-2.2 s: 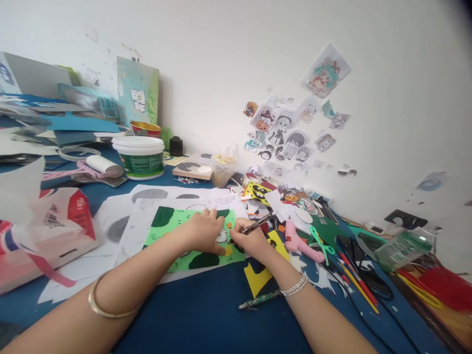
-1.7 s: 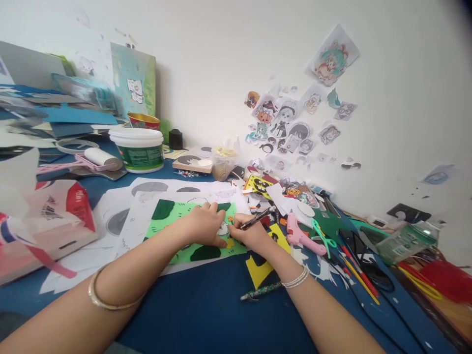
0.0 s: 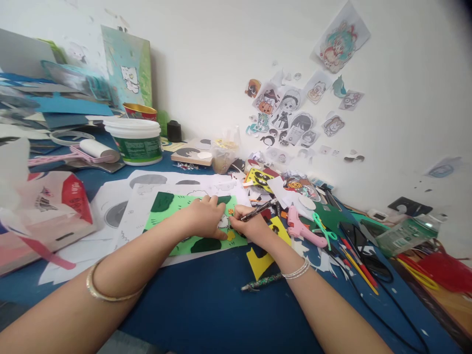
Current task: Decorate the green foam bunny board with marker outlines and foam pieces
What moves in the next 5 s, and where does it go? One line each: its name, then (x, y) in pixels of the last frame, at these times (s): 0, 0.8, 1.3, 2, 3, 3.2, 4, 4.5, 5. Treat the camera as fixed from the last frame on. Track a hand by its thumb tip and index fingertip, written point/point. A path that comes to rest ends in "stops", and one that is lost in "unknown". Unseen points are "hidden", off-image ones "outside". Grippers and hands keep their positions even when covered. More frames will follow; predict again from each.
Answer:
left hand: (227, 237)/(222, 214) (224, 239)/(221, 215) (223, 238)/(220, 214) (223, 238)/(220, 214) (223, 238)/(222, 212) (223, 239)/(223, 213) (217, 201)/(213, 202) (226, 232)/(217, 230) (227, 234)/(217, 230)

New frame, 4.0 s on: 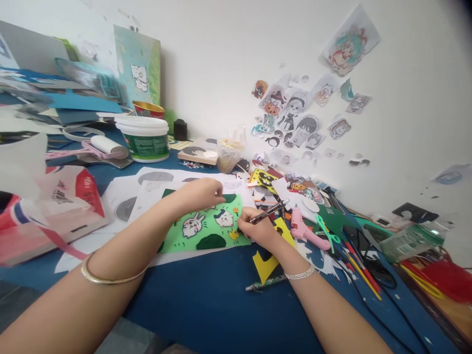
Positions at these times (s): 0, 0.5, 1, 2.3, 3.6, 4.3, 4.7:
left hand: (223, 200)/(218, 201) (230, 230)/(222, 229) (232, 232)/(222, 228) (230, 229)/(222, 228) (229, 233)/(222, 229) stops

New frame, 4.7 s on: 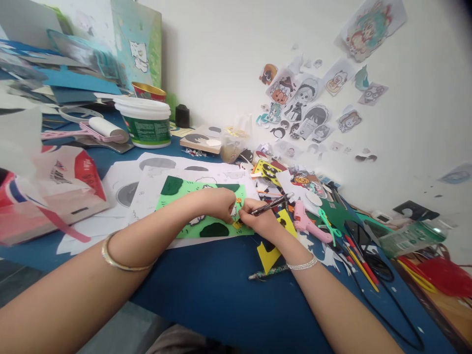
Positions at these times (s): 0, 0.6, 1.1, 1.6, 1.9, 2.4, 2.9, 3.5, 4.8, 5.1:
green foam bunny board: (205, 213) (205, 213) (205, 213) (205, 213) (205, 213) (206, 212) (206, 208) (244, 169) (238, 149) (226, 138)
black marker pen: (266, 207) (268, 207) (269, 206) (269, 203) (269, 204) (281, 208) (265, 212) (306, 198) (290, 195) (347, 200)
left hand: (232, 223)/(224, 220) (232, 223)/(223, 219) (232, 223)/(224, 219) (232, 223)/(225, 219) (232, 223)/(225, 219) (204, 189)/(202, 178) (207, 185)/(205, 178) (224, 147)/(222, 152) (214, 132)/(210, 138) unknown
right hand: (241, 214)/(252, 219) (241, 215)/(253, 220) (243, 211)/(253, 217) (244, 211)/(254, 216) (245, 213)/(254, 217) (255, 195)/(253, 201) (250, 201)/(253, 193) (294, 175)/(298, 175) (272, 176)/(264, 187) (343, 182)/(339, 187)

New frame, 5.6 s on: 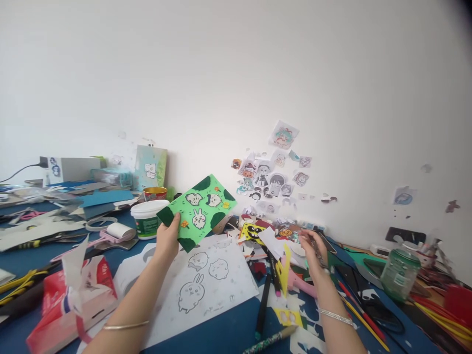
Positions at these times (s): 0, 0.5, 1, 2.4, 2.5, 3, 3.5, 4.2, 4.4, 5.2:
green foam bunny board: (198, 210) (197, 208) (196, 208) (228, 238) (232, 233) (225, 229) (200, 207) (195, 203) (205, 208) (216, 217)
black marker pen: (317, 253) (320, 253) (342, 257) (283, 263) (285, 261) (290, 256) (284, 262) (267, 278) (269, 270) (269, 327)
yellow foam scrap with cutouts: (284, 270) (284, 270) (284, 270) (284, 270) (284, 270) (284, 270) (284, 270) (260, 252) (265, 247) (260, 279)
left hand: (179, 214)/(179, 212) (176, 212)/(175, 209) (176, 212)/(175, 209) (209, 225)/(210, 224) (210, 227)/(213, 225) (207, 224)/(206, 222) (181, 215)/(181, 212) (175, 213)/(175, 209) (184, 215)/(184, 212) (197, 218)/(196, 216)
right hand: (302, 233)/(301, 235) (308, 231)/(309, 232) (327, 232)/(324, 236) (263, 246)/(262, 245) (265, 244)/(263, 245) (271, 241)/(270, 241) (266, 248)/(264, 241) (262, 258)/(258, 252) (267, 254)/(263, 247) (268, 312)/(249, 304)

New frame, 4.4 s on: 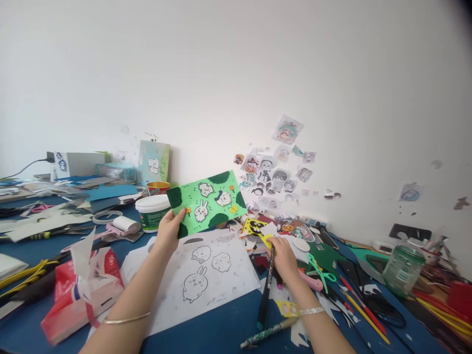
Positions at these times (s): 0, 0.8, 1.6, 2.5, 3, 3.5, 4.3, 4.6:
green foam bunny board: (208, 203) (219, 212) (239, 263) (251, 284) (225, 327) (224, 332) stops
black marker pen: (271, 264) (271, 318) (298, 306) (314, 349) (315, 322) (300, 326) (305, 336) (305, 330)
yellow foam scrap with cutouts: (267, 241) (264, 273) hidden (271, 265) stops
left hand: (187, 209)/(187, 207) (199, 212)/(198, 211) (223, 238)/(224, 238) (233, 253)/(240, 247) (236, 282)/(242, 281) (245, 281)/(252, 273) (258, 321)/(257, 272) (259, 321)/(257, 275)
right hand: (269, 248)/(265, 242) (270, 304)/(251, 296) (275, 274)/(274, 272) (282, 308)/(288, 307) (289, 288)/(288, 290) (267, 326)/(277, 330) (271, 329)/(286, 338) (272, 328)/(287, 337)

